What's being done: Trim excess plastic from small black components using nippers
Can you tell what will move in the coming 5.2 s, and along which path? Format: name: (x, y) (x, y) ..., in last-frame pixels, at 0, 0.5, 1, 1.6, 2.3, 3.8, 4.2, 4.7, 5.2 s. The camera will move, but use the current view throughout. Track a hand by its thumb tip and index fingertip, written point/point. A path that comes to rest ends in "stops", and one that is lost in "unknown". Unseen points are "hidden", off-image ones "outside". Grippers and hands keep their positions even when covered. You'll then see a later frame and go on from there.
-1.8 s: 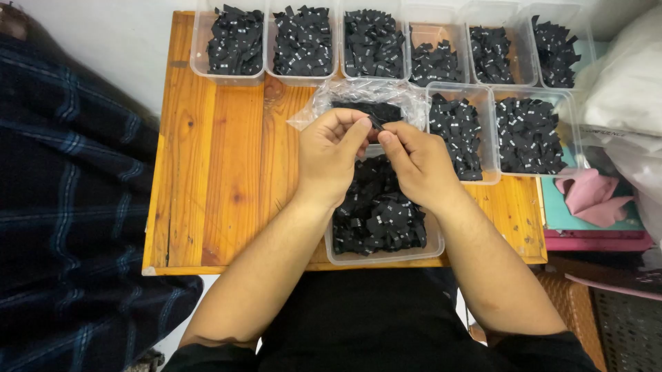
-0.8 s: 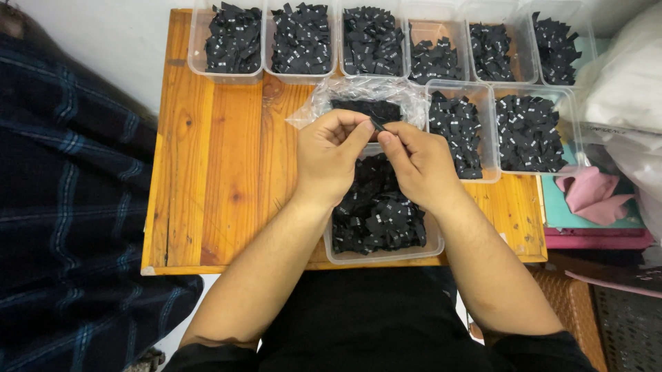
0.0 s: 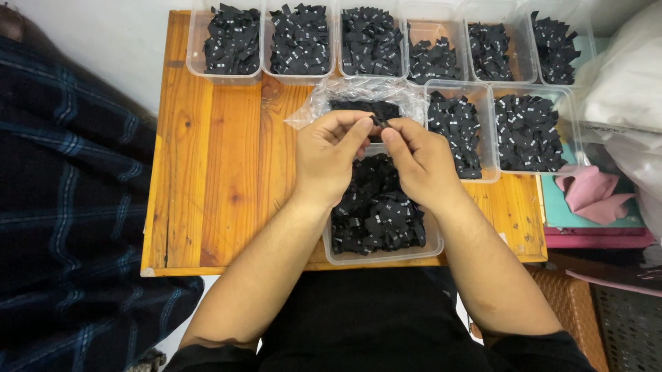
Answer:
pink-handled thread nippers: (384, 125) (406, 131) (415, 121) (478, 67) (464, 84) (375, 182) (376, 177) (435, 145) (430, 146)
small black printed tag: hidden hidden hidden hidden hidden hidden hidden (392, 171) (381, 152)
left hand: (367, 121)/(369, 114) (356, 130)/(370, 106) (376, 133)/(381, 110) (382, 127)/(390, 113) (351, 118)/(357, 110) (332, 108)/(337, 104) (341, 113)/(347, 110) (358, 140)/(364, 129) (374, 167)/(397, 133)
right hand: (389, 127)/(377, 134) (388, 130)/(385, 118) (392, 120)/(392, 113) (445, 67)/(447, 73) (438, 94)/(440, 74) (386, 193)/(372, 174) (382, 185)/(372, 170) (393, 175)/(422, 164) (387, 161)/(409, 154)

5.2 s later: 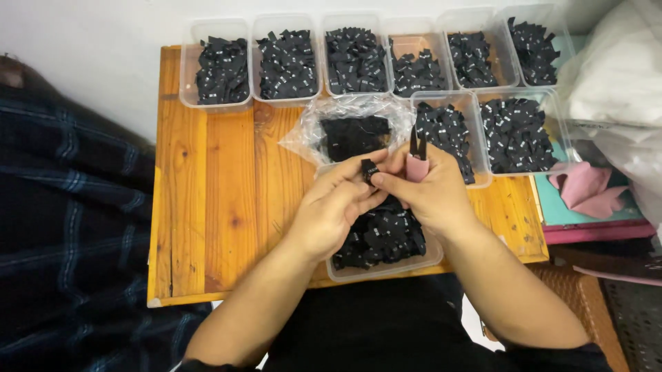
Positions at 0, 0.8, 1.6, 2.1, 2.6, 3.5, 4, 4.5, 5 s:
pink-handled thread nippers: (417, 159) (413, 168) (412, 172) (411, 182) (416, 162) (406, 174) (405, 176) (420, 176) (407, 182)
small black printed tag: (369, 168) (383, 165) (381, 167) (377, 179) (371, 181) (376, 186) (371, 188) (393, 190) (388, 192)
left hand: (364, 184)/(383, 149) (353, 182)/(376, 158) (364, 194)/(381, 161) (367, 187)/(379, 158) (369, 186)/(380, 156) (370, 190)/(373, 143) (363, 192)/(373, 147) (373, 195)/(378, 152) (377, 196)/(378, 160)
right hand: (377, 176)/(397, 168) (382, 169)/(384, 171) (380, 181)/(389, 186) (375, 198)/(385, 195) (380, 172)/(392, 167) (380, 194)/(379, 169) (375, 184)/(378, 175) (389, 194)/(395, 182) (383, 201)/(384, 180)

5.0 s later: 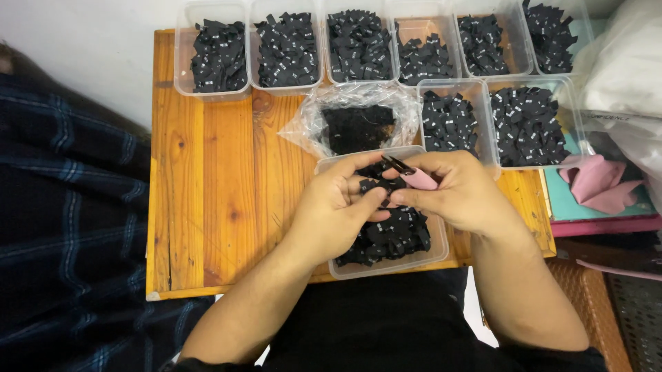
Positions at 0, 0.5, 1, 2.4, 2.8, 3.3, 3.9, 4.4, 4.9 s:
pink-handled thread nippers: (413, 176) (412, 181) (418, 169) (415, 164) (419, 93) (379, 20) (401, 22) (436, 163) (440, 171)
small black printed tag: (393, 186) (386, 190) (391, 180) (395, 174) (393, 108) hidden hidden hidden hidden
small black printed tag: (370, 188) (369, 189) (363, 189) (375, 190) (370, 185) (367, 182) (362, 174) (386, 168) (396, 178)
left hand: (382, 191)/(383, 153) (375, 197)/(380, 153) (380, 193)/(382, 154) (374, 193)/(378, 167) (363, 183)/(366, 170) (364, 179)/(361, 178) (365, 178)/(359, 170) (377, 166)/(369, 156) (385, 186)/(393, 167)
right hand: (388, 196)/(389, 173) (387, 192)/(385, 176) (395, 186)/(399, 178) (393, 181)/(400, 180) (394, 109)/(406, 120) (363, 37)/(367, 38) (379, 38)/(376, 31) (392, 169)/(400, 160) (397, 172)/(403, 164)

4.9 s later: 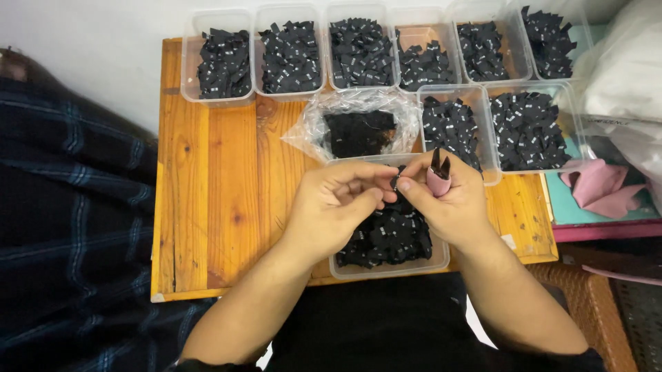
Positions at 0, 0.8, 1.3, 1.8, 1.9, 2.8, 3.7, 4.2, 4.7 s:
pink-handled thread nippers: (439, 177) (445, 193) (449, 199) (453, 199) (453, 196) (395, 209) (370, 176) (365, 170) (377, 167)
small black printed tag: (395, 183) (399, 195) (401, 207) (405, 207) (404, 203) (380, 197) (359, 166) (341, 144) (348, 148)
left hand: (384, 191)/(392, 172) (391, 197)/(393, 187) (401, 212)/(398, 197) (401, 207)/(402, 198) (397, 205)/(399, 195) (378, 200)/(382, 197) (353, 163)/(357, 166) (341, 146)/(343, 149) (346, 153)/(344, 148)
right hand: (397, 177)/(403, 170) (405, 193)/(406, 184) (404, 204)/(406, 196) (409, 200)/(411, 196) (417, 198)/(413, 193) (401, 217)/(384, 220) (376, 175)/(373, 205) (365, 154)/(362, 188) (376, 148)/(365, 182)

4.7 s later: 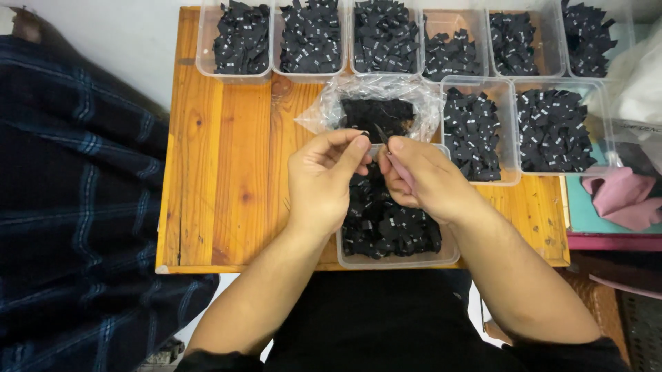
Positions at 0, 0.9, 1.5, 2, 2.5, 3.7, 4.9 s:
pink-handled thread nippers: (393, 157) (396, 200) (394, 205) (391, 205) (388, 202) (391, 150) (413, 149)
small black printed tag: (365, 134) (380, 193) (379, 199) (376, 198) (376, 196) (357, 156) (369, 165)
left hand: (363, 139)/(361, 135) (375, 192)/(378, 188) (373, 202)/(375, 198) (373, 200)/(377, 199) (371, 200)/(376, 198) (354, 157)/(354, 149) (362, 175)/(358, 151)
right hand: (394, 137)/(379, 172) (396, 204)/(385, 204) (395, 216)/(388, 211) (393, 215)/(387, 211) (390, 214)/(387, 207) (383, 158)/(394, 137) (382, 161)/(380, 157)

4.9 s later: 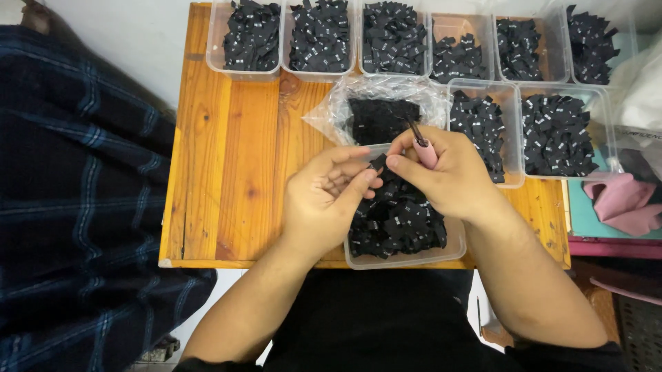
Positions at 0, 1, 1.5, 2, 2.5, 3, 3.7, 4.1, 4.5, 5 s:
pink-handled thread nippers: (423, 149) (436, 31) (435, 98) (383, 196) (419, 186) (430, 198) (444, 188) (448, 181) (458, 79) (442, 62)
small black printed tag: hidden hidden hidden hidden (391, 167) (384, 193) (396, 193) (401, 185) hidden hidden
left hand: (372, 173)/(368, 149) (324, 142)/(322, 135) (334, 146)/(333, 143) (345, 150)/(338, 143) (381, 179)/(387, 165) (379, 191)/(386, 181) (385, 197)/(389, 182) (393, 202)/(388, 175) (323, 144)/(320, 132) (330, 149)/(323, 135)
right hand: (392, 160)/(390, 155) (420, 44)/(428, 58) (411, 100)/(398, 97) (380, 208)/(368, 186) (385, 193)/(384, 186) (389, 201)/(388, 194) (405, 192)/(406, 187) (411, 185)/(412, 180) (429, 85)/(431, 85) (416, 65)/(414, 54)

